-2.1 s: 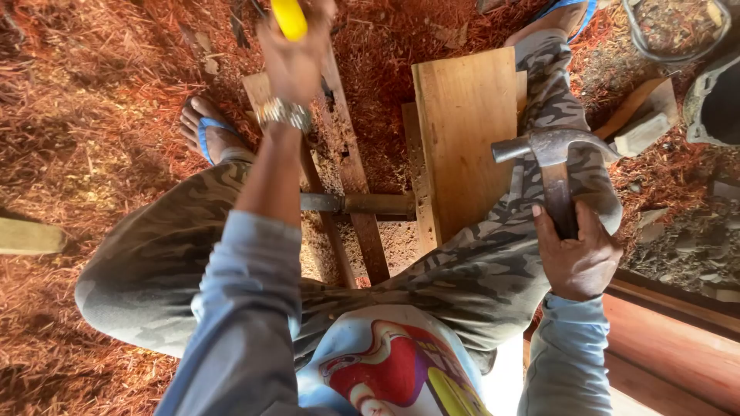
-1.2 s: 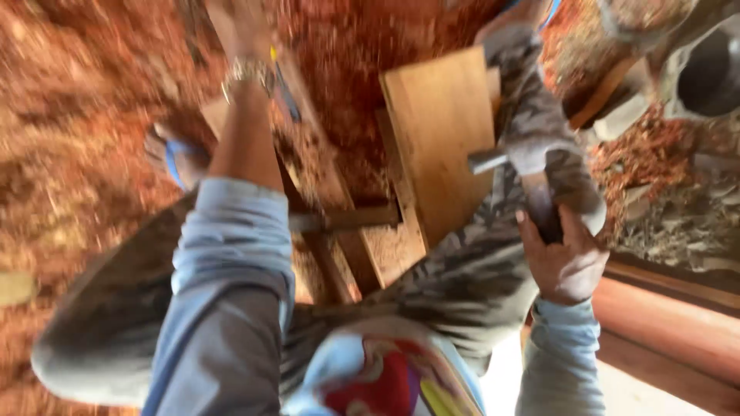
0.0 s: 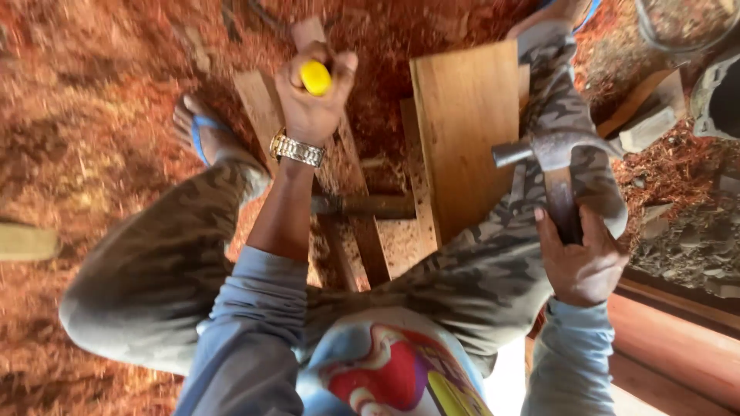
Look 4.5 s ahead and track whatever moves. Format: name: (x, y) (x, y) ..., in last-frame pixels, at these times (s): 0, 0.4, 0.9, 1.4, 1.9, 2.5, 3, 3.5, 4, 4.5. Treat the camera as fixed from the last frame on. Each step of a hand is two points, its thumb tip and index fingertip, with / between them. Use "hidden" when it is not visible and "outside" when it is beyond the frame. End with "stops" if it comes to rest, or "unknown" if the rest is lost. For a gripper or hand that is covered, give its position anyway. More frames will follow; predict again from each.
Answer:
yellow-handled chisel: (316, 79) (295, 55) (299, 83) (313, 47) (298, 45) (303, 68) (312, 81) (280, 52) (292, 53) (294, 71)
claw hammer with wooden handle: (557, 176) (546, 179) (552, 164) (553, 176) (554, 170) (554, 163) (550, 170) (551, 164) (548, 167) (538, 166)
left hand: (339, 42)/(321, 44) outside (335, 52)/(317, 74) outside (287, 24)/(300, 13) (311, 60)/(312, 49) (338, 76)/(335, 74) (248, 48)/(278, 50) (310, 43)/(293, 41) (318, 47)/(316, 64)

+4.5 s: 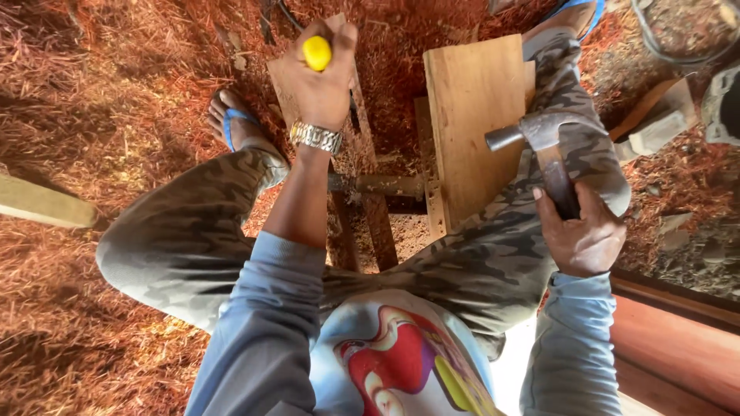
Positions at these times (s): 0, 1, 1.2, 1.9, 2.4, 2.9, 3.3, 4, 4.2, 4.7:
yellow-handled chisel: (317, 54) (311, 84) (301, 56) (341, 57) (348, 57) (334, 97) (338, 53) (339, 5) (329, 14) (312, 38)
claw hammer with wooden handle: (547, 155) (548, 164) (552, 161) (451, 87) (402, 65) (497, 83) (496, 79) (362, 11) (342, 1) outside
left hand: (339, 33)/(337, 50) (341, 60)/(334, 73) (331, 30)/(329, 52) (334, 41)/(349, 41) (368, 47)/(365, 37) (348, 78)/(350, 83) (326, 32)/(337, 22) outside (359, 11)/(357, 5) (345, 27)/(342, 34)
right hand: (539, 189)/(566, 195) (539, 196)/(566, 202) (544, 194)/(571, 199) (433, 163)/(486, 108) (389, 123)/(415, 71) (466, 156)/(496, 111) (474, 148)/(506, 94) unknown

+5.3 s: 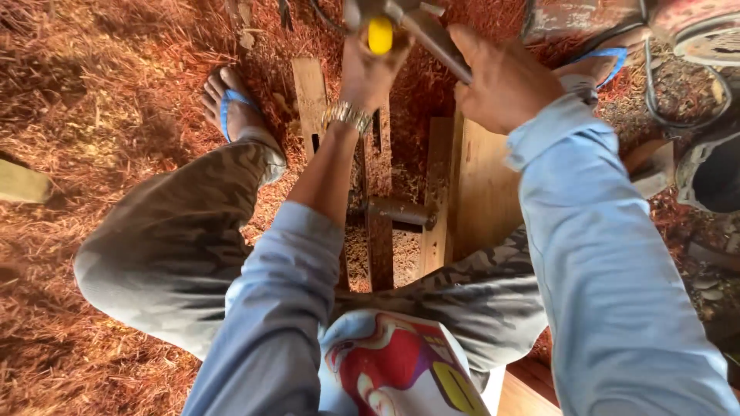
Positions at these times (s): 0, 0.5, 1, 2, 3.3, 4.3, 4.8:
yellow-handled chisel: (380, 36) (361, 79) (396, 29) (376, 36) (387, 74) (380, 92) (384, 67)
claw hammer with wooden handle: (422, 28) (550, 53) (493, 32) (593, 55) (546, 58) (566, 89) (431, 67)
left hand: (416, 32)/(406, 15) (375, 13)/(387, 3) (357, 14)/(391, 1) (413, 48)/(411, 40) (426, 69)/(413, 59) (422, 49)/(408, 38) (413, 61)/(406, 54)
right hand: (470, 69)/(462, 23) (534, 91)/(558, 24) (514, 60)/(511, 28) (539, 60)/(569, 15) (530, 94)/(567, 17) (545, 119)/(587, 68) (469, 124)/(463, 64)

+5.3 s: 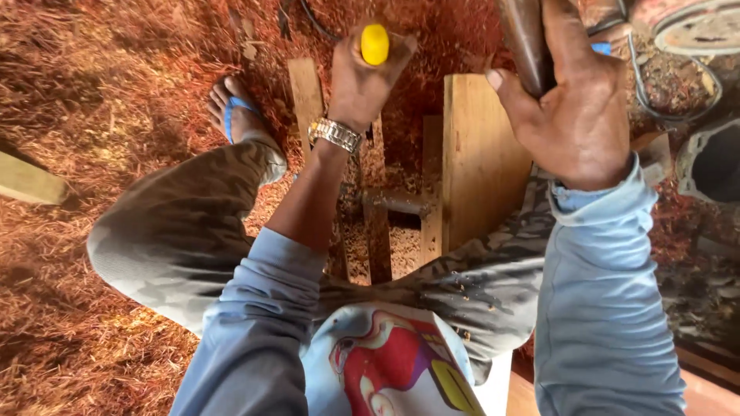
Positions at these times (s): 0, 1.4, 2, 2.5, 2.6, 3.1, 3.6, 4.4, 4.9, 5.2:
yellow-handled chisel: (375, 46) (378, 47) (381, 69) (367, 67) (373, 73) (384, 108) (366, 116) (382, 149) (375, 156) (382, 162)
claw hammer with wooden handle: (525, 37) (560, 32) (451, 43) (456, 38) (409, 66) (531, 95) (532, 175) (422, 168) (404, 172) (413, 179)
left hand: (377, 29)/(385, 21) (418, 34)/(406, 16) (432, 64)/(408, 29) (396, 67)/(387, 64) (400, 66)/(393, 51) (428, 111)/(407, 112) (405, 107)/(389, 111) (364, 122)/(392, 120) (362, 121)/(389, 118) (376, 133)/(399, 129)
right hand: (503, 77)/outside (534, 55)/outside (484, 105)/(489, 35) (469, 94)/(493, 35) (456, 108)/(462, 44) (508, 168)/(542, 151) (505, 226)/(537, 229) (447, 212)/(469, 202) (437, 226)/(452, 200) (441, 225)/(463, 205)

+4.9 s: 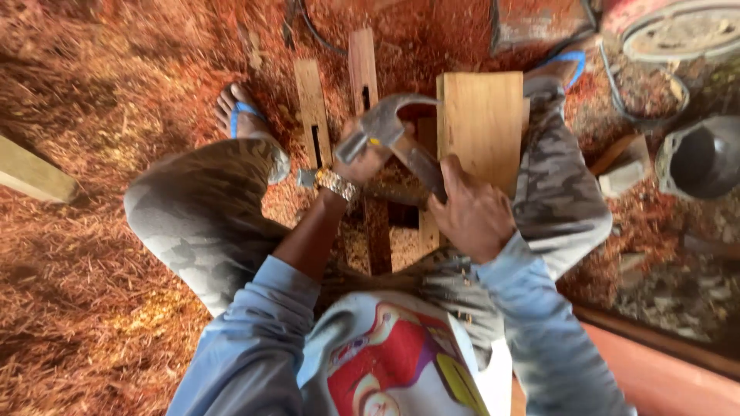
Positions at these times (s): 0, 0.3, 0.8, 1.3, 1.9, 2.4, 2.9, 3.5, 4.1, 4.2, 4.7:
yellow-handled chisel: (375, 141) (381, 146) (384, 118) (388, 84) (385, 146) hidden hidden (392, 187) (385, 180) (382, 136) (358, 20)
claw hammer with wooden handle: (401, 143) (410, 148) (413, 150) (462, 140) (414, 150) (402, 155) (418, 156) (487, 139) (495, 157) (495, 158) (505, 145)
left hand: (362, 106)/(388, 106) (375, 117)/(397, 115) (404, 145)/(403, 110) (423, 86)/(412, 91) (397, 127)/(399, 117) (367, 121)/(407, 118) (403, 132)/(399, 126) (413, 181)/(417, 170) (391, 184)/(410, 181) (403, 150)/(417, 148) (382, 18)/(372, 15)
right hand: (434, 196)/(448, 168) (438, 193)/(457, 170) (434, 196)/(453, 165) (463, 189)/(485, 180) (445, 193)/(472, 169) (429, 206)/(443, 184) (432, 197)/(452, 161) (473, 176)/(496, 171) (479, 191)/(508, 179) (474, 196)/(504, 190) (476, 184)/(504, 176)

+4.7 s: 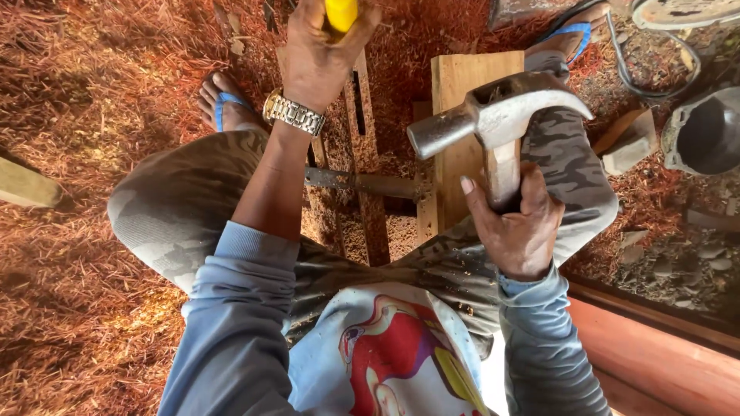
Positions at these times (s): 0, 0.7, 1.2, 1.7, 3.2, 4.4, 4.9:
yellow-handled chisel: (341, 16) (356, 47) (365, 60) (368, 62) (369, 86) (366, 70) (357, 116)
claw hammer with wooden handle: (501, 142) (494, 147) (470, 143) (461, 143) (396, 89) (397, 75) (472, 85)
left hand: (367, 12)/(356, 10) (397, 47)/(375, 51) (405, 63)/(380, 65) (407, 66)/(380, 68) (402, 79)/(401, 60) (373, 50)/(380, 39) (394, 112)/(380, 119)
right hand: (471, 183)/(501, 174) (465, 185)/(497, 176) (447, 179)/(481, 170) (439, 177)/(477, 163) (430, 137)/(459, 106) (429, 123)/(468, 91) (452, 145)/(488, 123)

